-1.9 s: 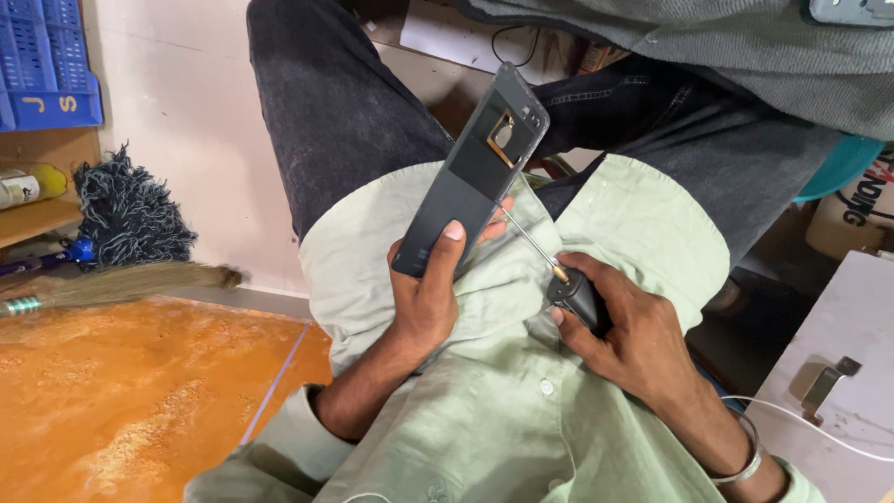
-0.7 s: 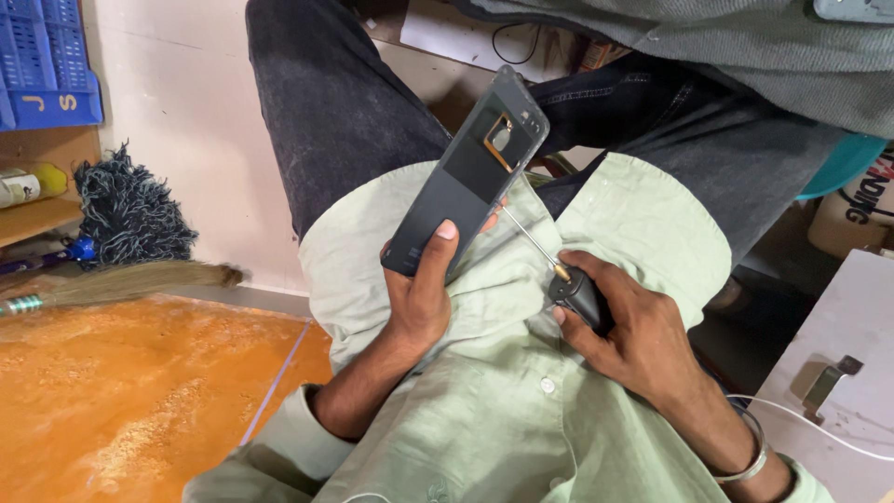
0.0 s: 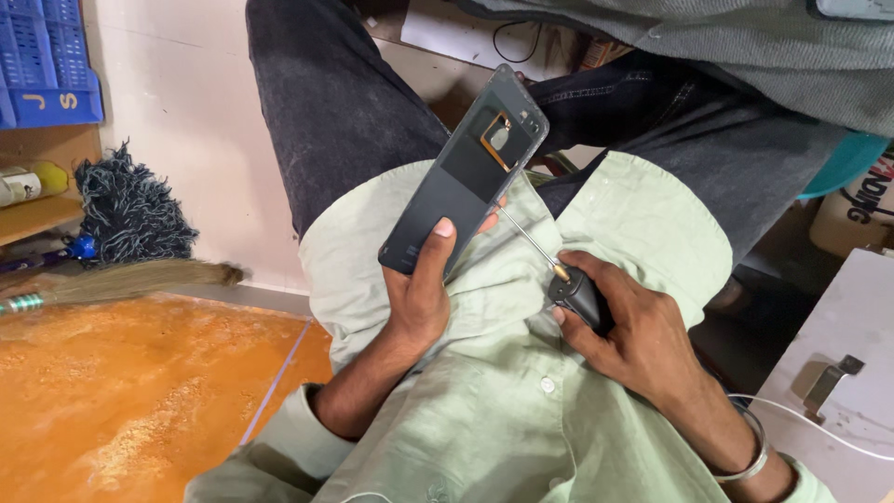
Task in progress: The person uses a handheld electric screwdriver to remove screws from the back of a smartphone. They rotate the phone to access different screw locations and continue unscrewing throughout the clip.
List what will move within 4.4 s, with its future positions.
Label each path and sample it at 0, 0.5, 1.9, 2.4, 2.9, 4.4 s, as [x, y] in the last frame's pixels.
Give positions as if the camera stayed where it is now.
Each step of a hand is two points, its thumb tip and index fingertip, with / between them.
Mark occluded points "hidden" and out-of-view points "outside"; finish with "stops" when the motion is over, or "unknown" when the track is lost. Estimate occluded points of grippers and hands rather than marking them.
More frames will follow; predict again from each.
dark grey smartphone back panel: [464, 170] [465, 170] [464, 170] [463, 169] [476, 168] [482, 178]
black electric screwdriver: [577, 298] [576, 304] [575, 300] [566, 315] [632, 256] [630, 262]
left hand: [448, 224]/[478, 195] [448, 220]/[478, 192] [446, 218]/[475, 189] [447, 219]/[478, 188] [452, 224]/[466, 207] [459, 233]/[450, 269]
right hand: [558, 311]/[570, 255] [557, 318]/[565, 260] [556, 318]/[565, 259] [553, 333]/[555, 273] [607, 271]/[627, 214] [605, 278]/[623, 219]

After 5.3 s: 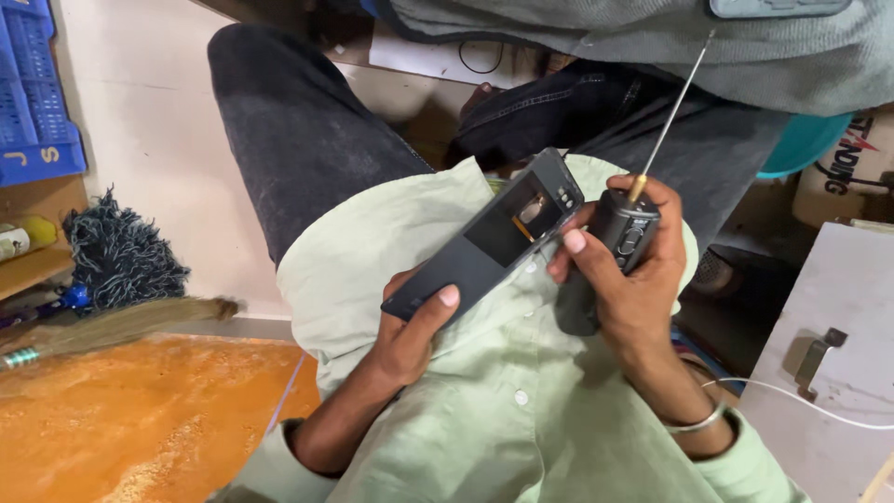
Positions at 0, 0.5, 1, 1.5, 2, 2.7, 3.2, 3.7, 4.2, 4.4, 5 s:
dark grey smartphone back panel: [486, 242] [473, 295] [459, 302] [420, 291] [425, 297] [419, 304] [416, 310] stops
black electric screwdriver: [612, 249] [579, 259] [615, 284] [576, 300] [573, 300] [570, 306] stops
left hand: [453, 290]/[473, 284] [441, 195]/[533, 193] [476, 207]/[544, 224] [410, 195]/[489, 195] [431, 215]/[474, 191] [426, 216]/[470, 208] [428, 223]/[464, 213] [431, 233]/[462, 216] stops
right hand: [573, 236]/[617, 185] [538, 254]/[573, 197] [596, 297]/[605, 238] [571, 318]/[567, 264] [565, 316]/[567, 263] [562, 320]/[565, 270] [564, 319]/[564, 270] [562, 319]/[565, 272] [563, 322]/[563, 275] stops

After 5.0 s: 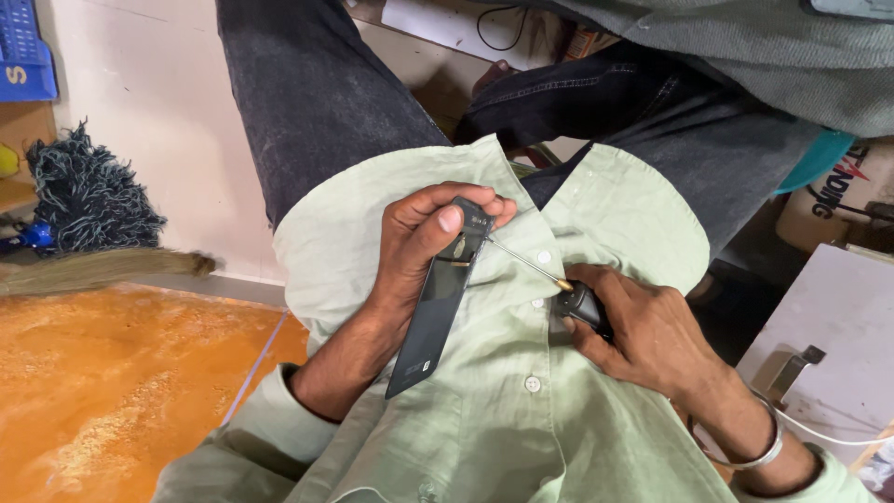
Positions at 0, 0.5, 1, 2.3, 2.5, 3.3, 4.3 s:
left hand: [462, 211]/[488, 197] [459, 207]/[486, 194] [458, 201]/[488, 188] [451, 200]/[487, 189] [451, 200]/[487, 189] [444, 192]/[485, 186] [442, 187]/[477, 179]

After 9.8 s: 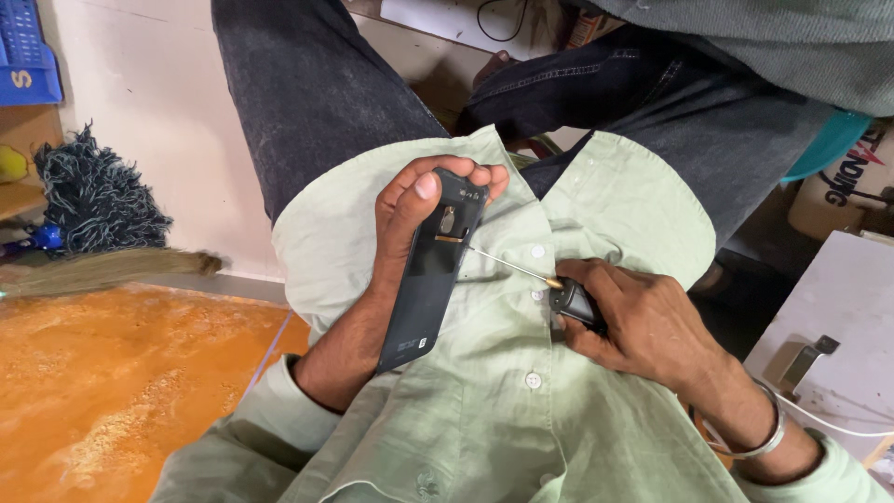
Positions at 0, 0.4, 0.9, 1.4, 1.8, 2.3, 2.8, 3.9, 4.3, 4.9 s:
dark grey smartphone back panel: [432, 268] [431, 270] [428, 271] [431, 269] [403, 238] [324, 246] [325, 260] [315, 272] [311, 270] [320, 280]
black electric screwdriver: [574, 300] [575, 302] [572, 304] [573, 308] [604, 293] [529, 318] [522, 327] [517, 328] stops
left hand: [435, 177]/[468, 170] [433, 179]/[464, 171] [430, 179]/[463, 173] [434, 175]/[468, 171] [380, 109]/[434, 118] [400, 23]/[384, 150] [387, 50]/[382, 167] [373, 66]/[375, 174] [363, 74]/[369, 177] [368, 85]/[374, 180]
right hand: [563, 323]/[571, 272] [562, 324]/[572, 275] [563, 326]/[564, 271] [563, 327]/[563, 276] [589, 316]/[586, 256] [510, 334]/[516, 272] [507, 342]/[509, 285] [501, 343]/[504, 285] stops

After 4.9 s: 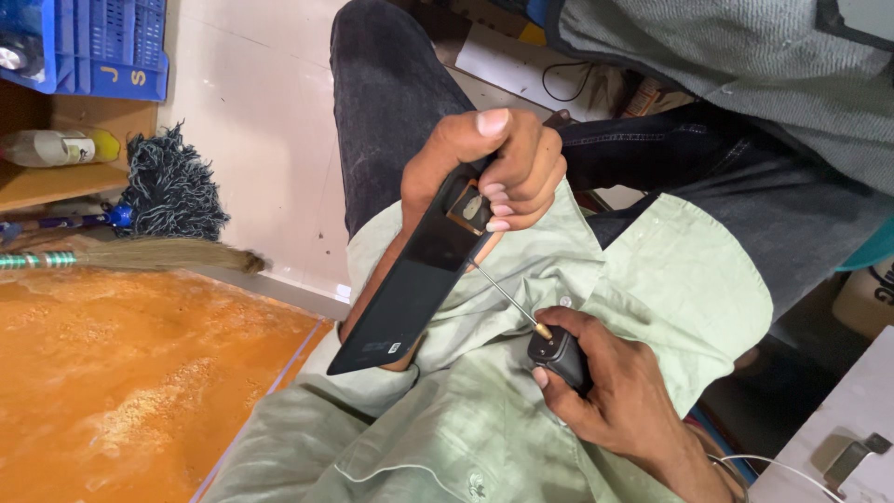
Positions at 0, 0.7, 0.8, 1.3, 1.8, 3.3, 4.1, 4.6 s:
black electric screwdriver: [559, 356] [557, 357] [557, 357] [567, 362] [578, 337] stops
left hand: [493, 112]/[473, 194] [486, 108]/[472, 191] [483, 105]/[470, 192] [464, 107]/[462, 190] [488, 143]/[471, 223] [476, 149]/[460, 233] [471, 141]/[462, 225] [486, 142]/[474, 224]
right hand: [543, 371]/[548, 314] [541, 373]/[548, 314] [540, 373]/[546, 313] [549, 378]/[555, 319] [557, 350]/[571, 297] stops

